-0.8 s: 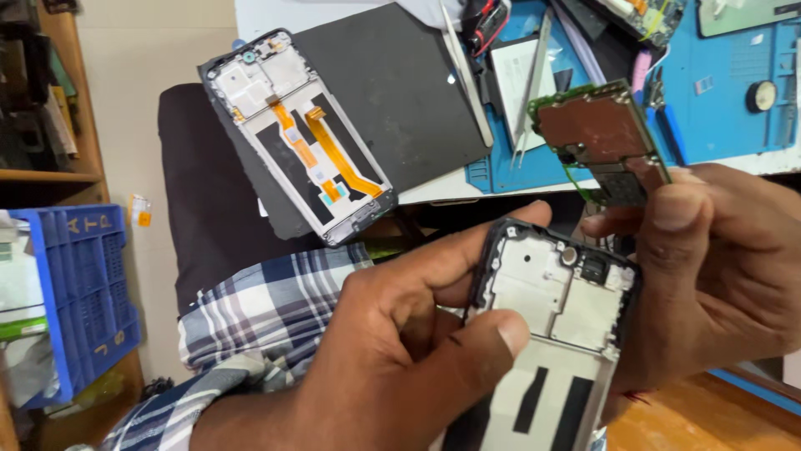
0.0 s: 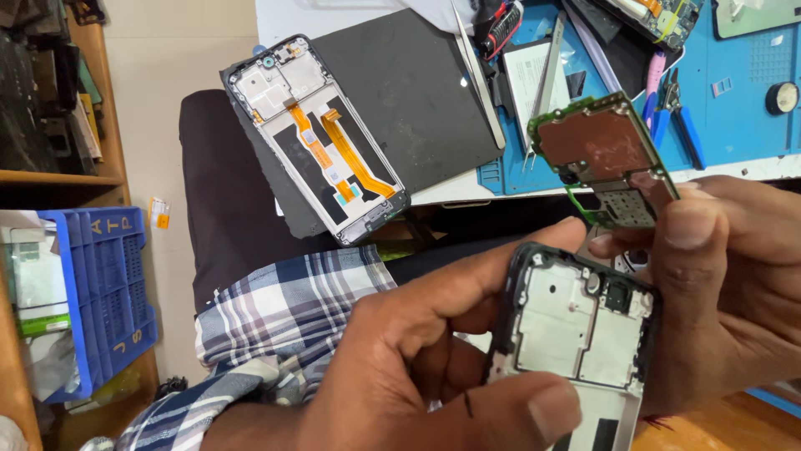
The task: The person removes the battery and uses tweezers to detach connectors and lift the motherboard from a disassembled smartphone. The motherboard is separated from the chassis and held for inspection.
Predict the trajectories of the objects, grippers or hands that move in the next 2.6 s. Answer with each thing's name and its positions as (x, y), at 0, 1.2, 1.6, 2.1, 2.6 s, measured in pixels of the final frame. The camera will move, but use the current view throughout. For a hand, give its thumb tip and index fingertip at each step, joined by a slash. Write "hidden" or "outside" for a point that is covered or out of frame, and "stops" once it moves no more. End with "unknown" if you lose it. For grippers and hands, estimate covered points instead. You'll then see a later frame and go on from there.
green smartphone motherboard: (603, 163) (440, 112) (433, 113) stops
bare phone chassis with black strips: (571, 373) (433, 284) (448, 240) (465, 229) (547, 128)
left hand: (555, 388)/(566, 235) (404, 238)/(433, 195) (407, 209)/(424, 160) (434, 207)/(445, 174) (322, 183)/(325, 124)
right hand: (700, 206)/(631, 225) (447, 141)/(456, 134) (434, 149)/(448, 131) (557, 197)/(550, 178) (567, 157)/(599, 114)

